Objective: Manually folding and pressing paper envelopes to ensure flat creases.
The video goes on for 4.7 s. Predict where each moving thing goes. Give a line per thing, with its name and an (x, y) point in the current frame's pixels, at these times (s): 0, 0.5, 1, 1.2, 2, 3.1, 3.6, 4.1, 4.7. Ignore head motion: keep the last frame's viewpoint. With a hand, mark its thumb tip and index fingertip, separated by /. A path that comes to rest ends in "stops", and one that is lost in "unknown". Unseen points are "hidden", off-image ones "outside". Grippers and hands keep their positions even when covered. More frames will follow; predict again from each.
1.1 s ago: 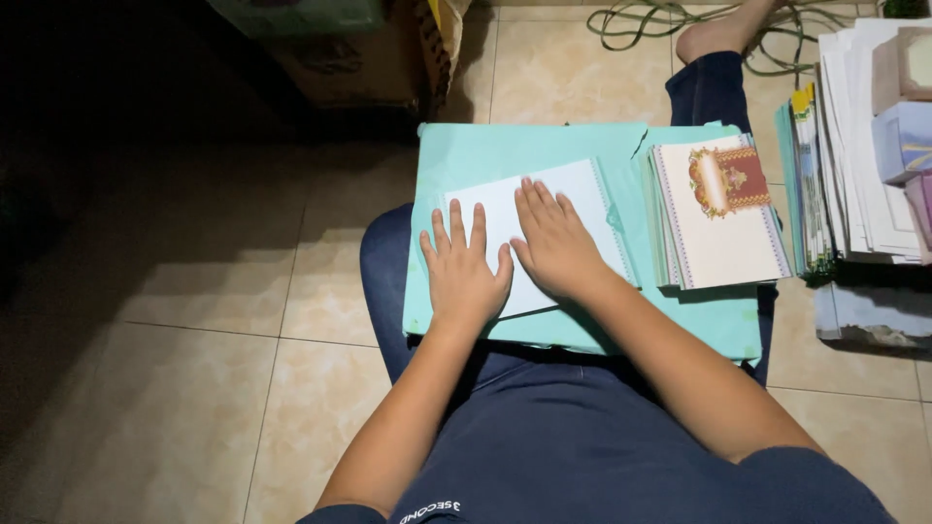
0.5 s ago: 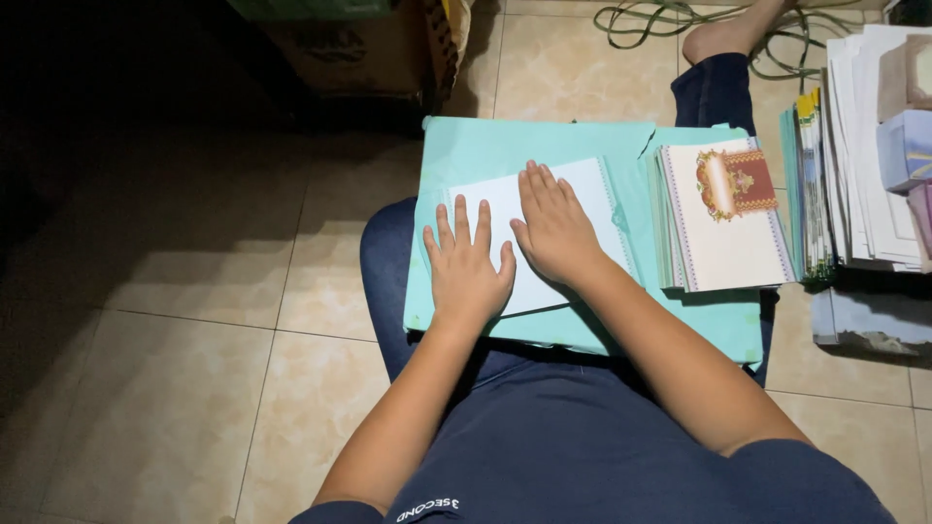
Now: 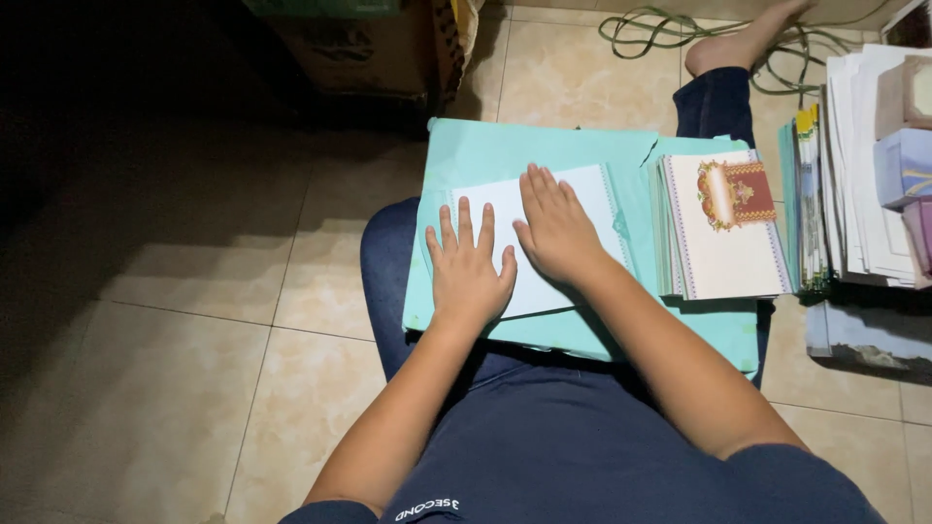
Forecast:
left hand: (511, 248)/(487, 207) (511, 247)/(487, 207) (503, 237)/(476, 201) (500, 222)/(471, 189) (500, 224)/(475, 189) (481, 245)/(464, 206) (486, 247)/(464, 209) (489, 246)/(464, 208) (501, 256)/(470, 216)
right hand: (515, 221)/(524, 179) (520, 258)/(531, 211) (518, 239)/(532, 198) (519, 257)/(531, 213) (524, 269)/(536, 223) (518, 243)/(528, 201) (511, 221)/(517, 180) (525, 244)/(531, 198) (521, 220)/(531, 178)

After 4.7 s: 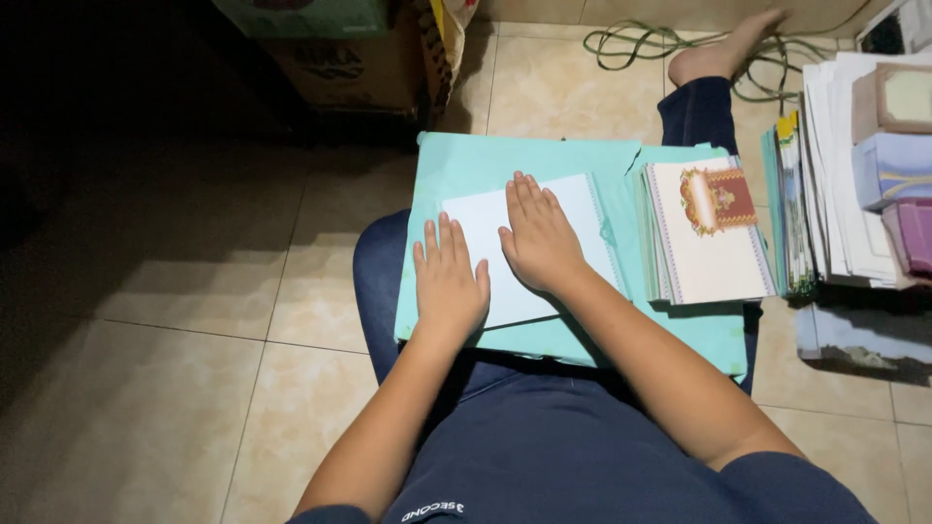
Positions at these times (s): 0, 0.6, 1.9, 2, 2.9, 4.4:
right hand: (502, 227)/(512, 187) (501, 254)/(515, 213) (502, 231)/(511, 189) (503, 228)/(511, 187) (519, 285)/(527, 238) (710, 286)/(776, 263)

